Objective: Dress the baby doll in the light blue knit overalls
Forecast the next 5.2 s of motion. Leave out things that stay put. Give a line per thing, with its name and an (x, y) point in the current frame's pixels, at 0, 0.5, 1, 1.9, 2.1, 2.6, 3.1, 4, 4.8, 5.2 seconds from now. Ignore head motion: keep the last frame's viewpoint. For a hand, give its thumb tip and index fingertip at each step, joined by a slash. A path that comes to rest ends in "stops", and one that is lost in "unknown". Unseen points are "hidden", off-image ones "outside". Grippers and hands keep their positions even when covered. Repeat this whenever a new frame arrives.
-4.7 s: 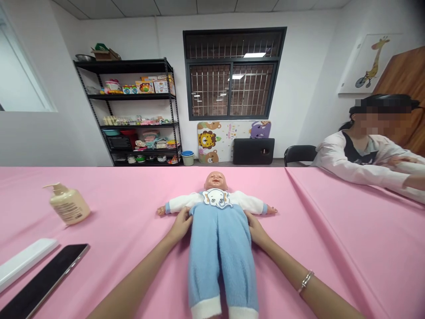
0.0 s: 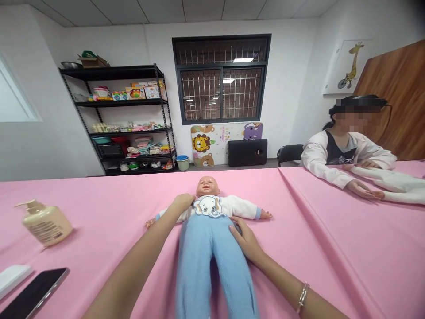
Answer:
left hand: (193, 202)/(192, 205) (192, 195)/(193, 195) (196, 198)/(197, 202) (226, 225)/(230, 214) (226, 229)/(230, 217) (209, 216)/(214, 211) (189, 211)/(192, 205) (189, 211)/(193, 206) (189, 211)/(193, 206) (188, 210)/(190, 207)
right hand: (231, 227)/(229, 220) (231, 226)/(229, 220) (230, 225)/(229, 220) (230, 227)/(228, 221) (230, 228)/(229, 222) (222, 204)/(217, 200) (220, 201)/(221, 202) (223, 203)/(219, 202) (222, 202)/(219, 203) (225, 200)/(224, 203)

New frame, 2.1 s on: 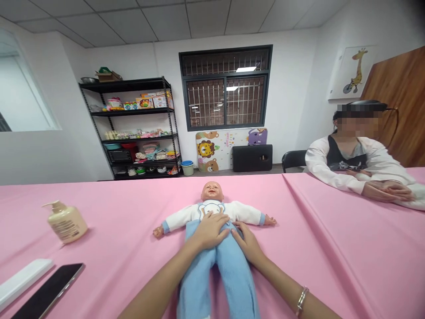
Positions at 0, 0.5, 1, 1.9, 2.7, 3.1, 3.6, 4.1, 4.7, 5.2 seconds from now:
left hand: (229, 231)/(233, 219) (213, 218)/(218, 213) (194, 213)/(198, 208) (195, 213)/(198, 208) (194, 213)/(198, 208) (194, 212)/(195, 210) (185, 215)/(183, 214) (174, 222)/(171, 218) (174, 225)/(166, 212) (170, 233)/(158, 221)
right hand: (234, 230)/(232, 225) (226, 207)/(221, 203) (224, 204)/(225, 205) (228, 206)/(223, 205) (226, 205)/(224, 206) (229, 203)/(229, 206) (245, 211)/(249, 214) (251, 222)/(255, 212) (253, 223)/(258, 209) (254, 235)/(259, 224)

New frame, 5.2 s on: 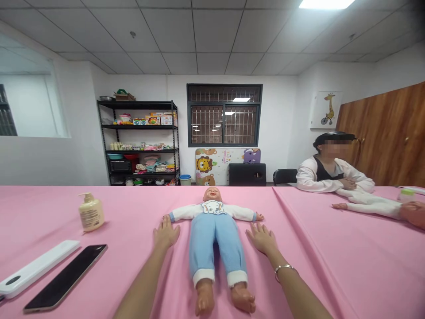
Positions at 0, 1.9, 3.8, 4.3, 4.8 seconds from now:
left hand: (177, 226)/(167, 216) (200, 221)/(205, 233) unknown

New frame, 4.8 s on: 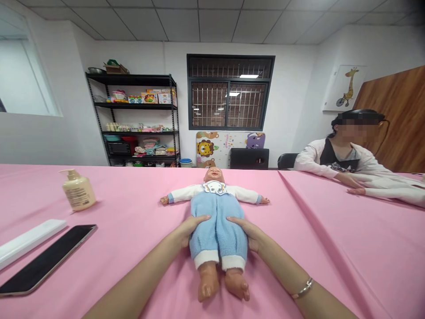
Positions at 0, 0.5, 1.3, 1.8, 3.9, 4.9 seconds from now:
left hand: (212, 216)/(212, 218) (209, 214)/(213, 219) (212, 229)/(216, 226) (210, 232)/(216, 228) (190, 203)/(189, 195) (198, 205)/(195, 199)
right hand: (226, 218)/(222, 221) (225, 217)/(219, 220) (224, 236)/(218, 230) (229, 211)/(236, 204) (244, 200)/(238, 201) unknown

